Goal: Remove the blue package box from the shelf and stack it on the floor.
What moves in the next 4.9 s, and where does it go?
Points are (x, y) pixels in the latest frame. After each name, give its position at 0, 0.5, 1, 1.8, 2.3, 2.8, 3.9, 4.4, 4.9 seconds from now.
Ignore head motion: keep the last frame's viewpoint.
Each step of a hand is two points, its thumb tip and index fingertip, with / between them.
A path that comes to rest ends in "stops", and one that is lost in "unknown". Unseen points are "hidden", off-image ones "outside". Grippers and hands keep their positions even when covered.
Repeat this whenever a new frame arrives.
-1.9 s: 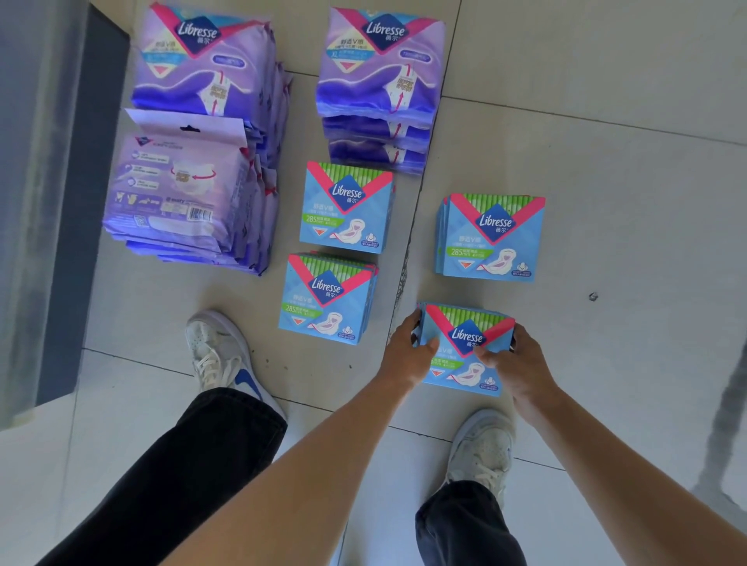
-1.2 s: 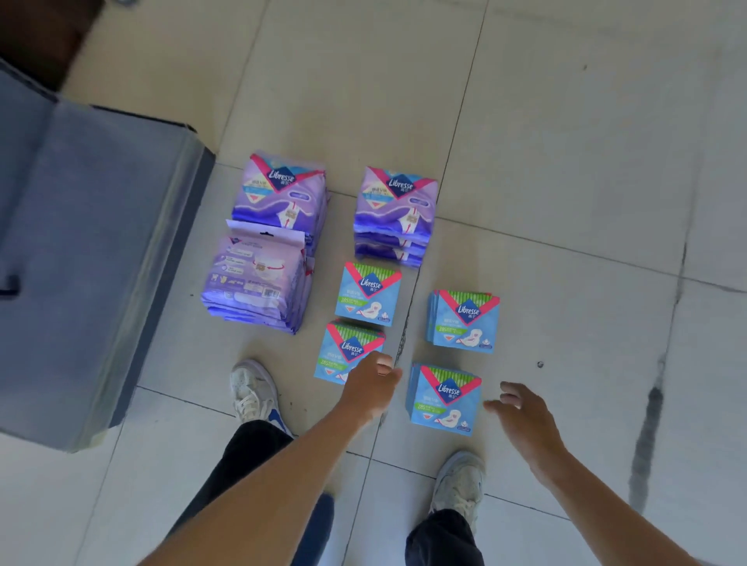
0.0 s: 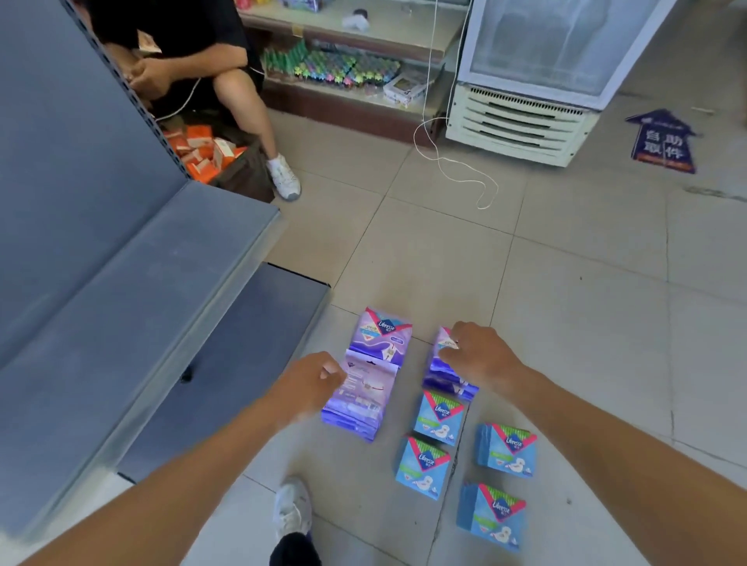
left hand: (339, 372)/(339, 381) (333, 302)/(336, 308) (360, 332)/(356, 341) outside outside outside/(389, 557) (351, 242)/(344, 250) (379, 294)/(371, 295) (361, 330)/(352, 339)
right hand: (448, 346)/(452, 341) (430, 313)/(442, 309) (458, 342)/(466, 334) outside outside outside (439, 244)/(459, 245) (420, 300)/(432, 291) (394, 344)/(408, 333)

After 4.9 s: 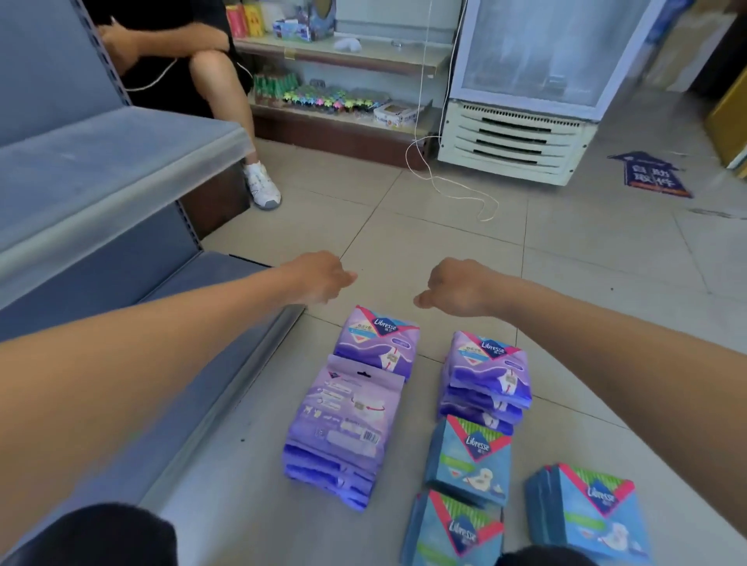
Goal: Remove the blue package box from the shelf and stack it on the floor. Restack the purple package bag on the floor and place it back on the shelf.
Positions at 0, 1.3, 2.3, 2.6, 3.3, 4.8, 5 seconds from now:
bunch of purple Libresse bags: (347, 415) (347, 415) (346, 388) (298, 251) outside outside outside
left hand: (356, 268)/(340, 289) (313, 346)/(307, 357) (318, 361)/(307, 374) (231, 223)/(228, 238) unknown
right hand: (411, 289)/(431, 283) (383, 349)/(392, 355) (346, 382)/(365, 380) (292, 249)/(319, 247) outside outside outside

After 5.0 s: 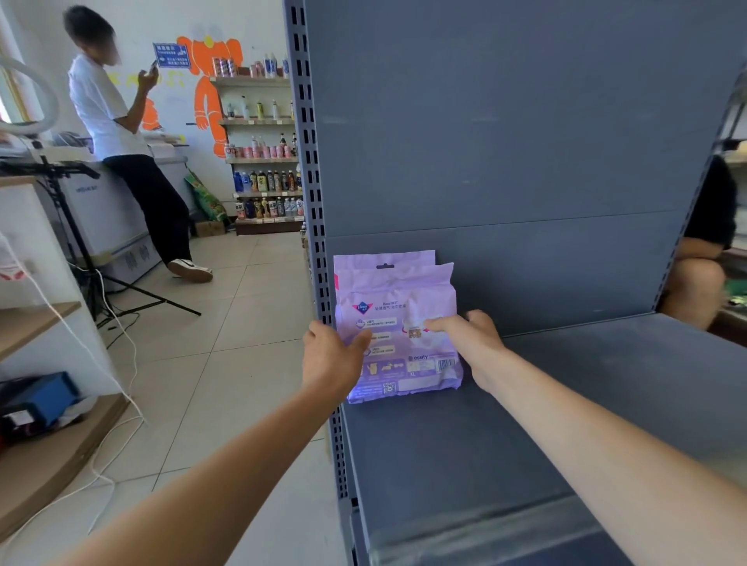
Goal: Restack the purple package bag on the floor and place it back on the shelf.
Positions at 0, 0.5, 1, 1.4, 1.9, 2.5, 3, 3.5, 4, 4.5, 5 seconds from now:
bunch of purple Libresse bags: (397, 329) (370, 317) stops
bunch of purple Libresse bags: outside outside outside outside outside outside outside outside (456, 370) (417, 369) (416, 369)
left hand: (367, 330)/(334, 331) (648, 421)/(628, 399) outside outside outside outside outside (722, 390)/(655, 359) (429, 387)/(394, 378) (398, 388)/(364, 373) (399, 394)/(353, 372)
right hand: (425, 324)/(449, 325) outside outside outside outside outside outside outside (491, 367)/(508, 358) (449, 378)/(462, 358) (444, 379)/(470, 361)

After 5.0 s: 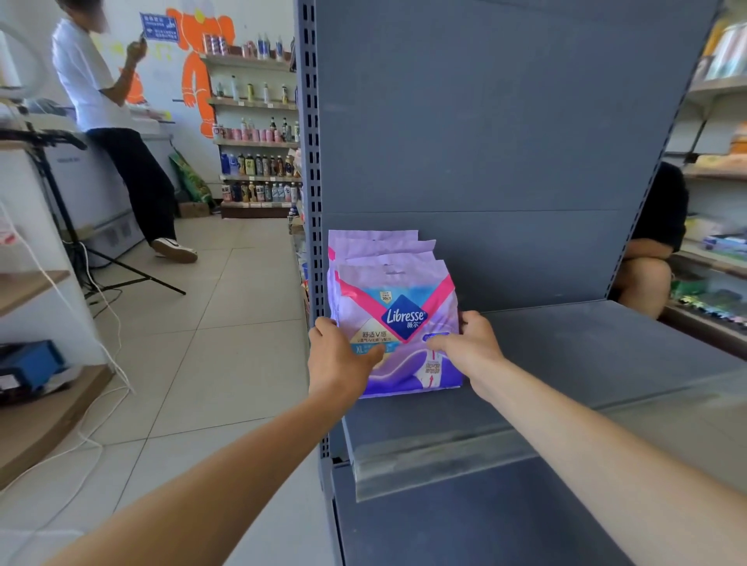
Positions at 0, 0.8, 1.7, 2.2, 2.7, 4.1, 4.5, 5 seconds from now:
bunch of purple Libresse bags: (397, 328) (388, 261) stops
bunch of purple Libresse bags: outside outside outside outside outside (421, 370) (408, 359) (409, 362)
left hand: (381, 346)/(343, 327) outside outside outside outside (391, 378)/(358, 364) (378, 361)/(346, 347) (391, 386)/(352, 368)
right hand: (420, 337)/(443, 325) outside outside outside outside (442, 363)/(460, 342) (426, 349)/(447, 330) (428, 363)/(445, 342)

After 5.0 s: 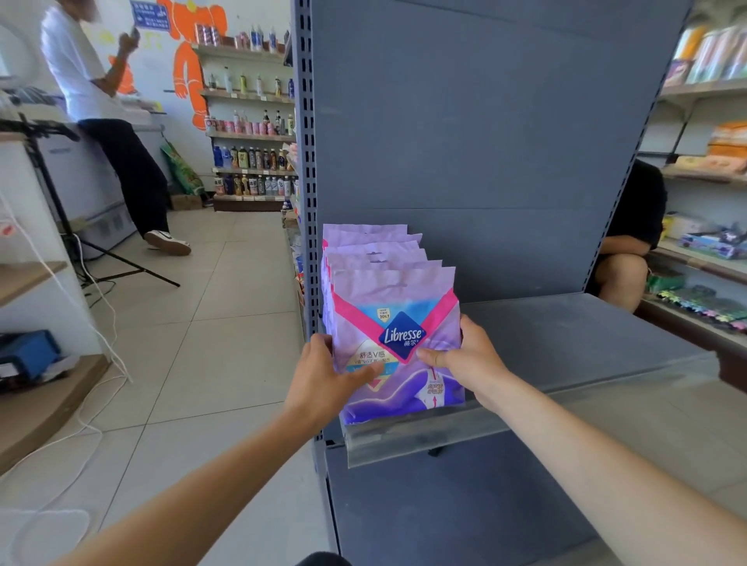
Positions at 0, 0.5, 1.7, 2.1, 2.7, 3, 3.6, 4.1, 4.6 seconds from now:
bunch of purple Libresse bags: outside outside outside outside outside outside outside outside (675, 296)
left hand: (379, 364)/(344, 349) (385, 390)/(346, 347) (382, 334)/(351, 289) (613, 427)/(596, 390) outside outside outside outside (633, 308)/(606, 299)
right hand: (413, 345)/(429, 326) (411, 344)/(429, 330) (460, 330)/(479, 333) (652, 424)/(674, 441) outside outside outside outside (683, 312)/(687, 304)

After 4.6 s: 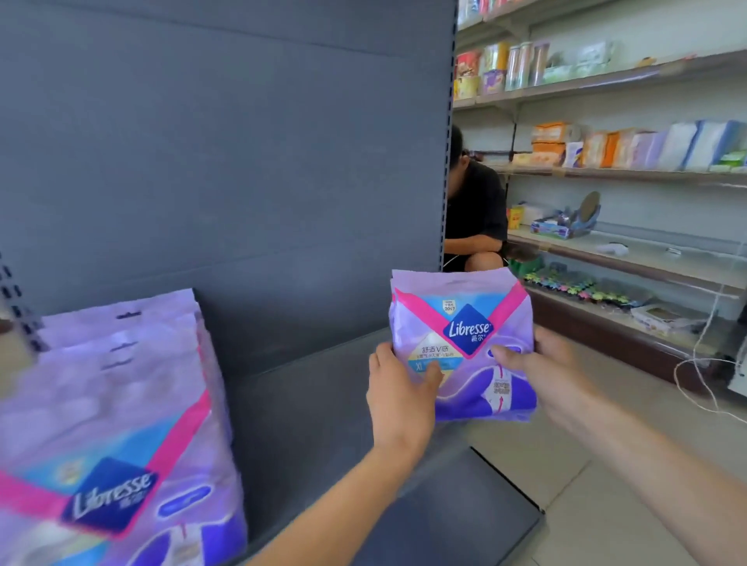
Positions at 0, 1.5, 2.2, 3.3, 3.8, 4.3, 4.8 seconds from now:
bunch of purple Libresse bags: (463, 344) (276, 336) (270, 339) stops
bunch of purple Libresse bags: outside outside outside outside outside outside (619, 426)
left hand: (434, 359)/(410, 351) (311, 477)/(295, 415) (469, 434)/(461, 410) outside outside outside (569, 435)/(533, 413)
right hand: (486, 349)/(492, 335) (289, 351)/(313, 326) (536, 465)/(546, 446) outside outside outside (622, 443)/(643, 424)

